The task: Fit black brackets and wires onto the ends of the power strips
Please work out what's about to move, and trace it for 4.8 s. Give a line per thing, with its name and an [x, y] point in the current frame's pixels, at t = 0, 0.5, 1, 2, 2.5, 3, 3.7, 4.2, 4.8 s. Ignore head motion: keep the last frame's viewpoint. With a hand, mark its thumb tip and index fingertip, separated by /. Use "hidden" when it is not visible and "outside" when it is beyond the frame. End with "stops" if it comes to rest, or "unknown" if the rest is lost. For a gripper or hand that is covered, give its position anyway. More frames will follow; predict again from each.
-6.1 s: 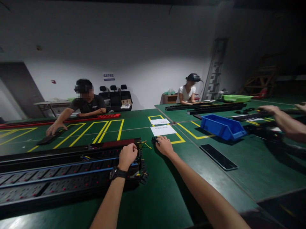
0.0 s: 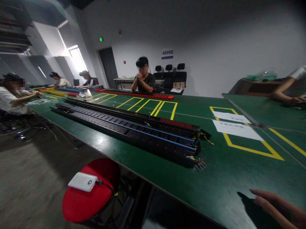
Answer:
black plastic bracket: [200, 165] [200, 165] [199, 163] [198, 158] [203, 160] [232, 149] hidden hidden [241, 152]

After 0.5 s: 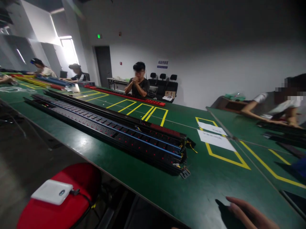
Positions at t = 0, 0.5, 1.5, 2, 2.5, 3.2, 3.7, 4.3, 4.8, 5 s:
black plastic bracket: [185, 173] [184, 171] [184, 167] [188, 169] [213, 159] hidden hidden [221, 163] stops

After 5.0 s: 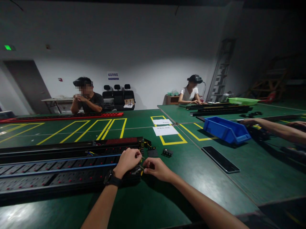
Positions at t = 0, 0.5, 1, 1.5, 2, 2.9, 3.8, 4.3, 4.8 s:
black plastic bracket: [148, 143] [148, 143] [148, 143] [148, 143] [148, 143] [159, 146] [159, 139] [165, 139] [165, 139]
left hand: [140, 155]/[141, 158] [141, 155]/[142, 158] [140, 155]/[141, 158] [138, 156]/[138, 158] [145, 149]/[147, 147] [139, 150]/[139, 152] [138, 151]/[139, 154] stops
right hand: [144, 172]/[144, 169] [145, 170]/[143, 169] [144, 173]/[137, 170] [162, 147]/[163, 154] [165, 144]/[164, 151] [162, 154]/[160, 154] [160, 138]/[158, 138] [149, 148]/[148, 150] [150, 148]/[150, 151]

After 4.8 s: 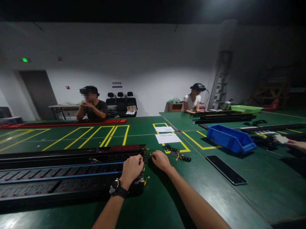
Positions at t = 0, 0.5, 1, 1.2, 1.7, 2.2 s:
right hand: [153, 156]/[153, 158] [145, 158]/[142, 154] [148, 160]/[145, 159] [148, 158]/[147, 160] [170, 145]/[168, 146] [173, 145]/[171, 146]

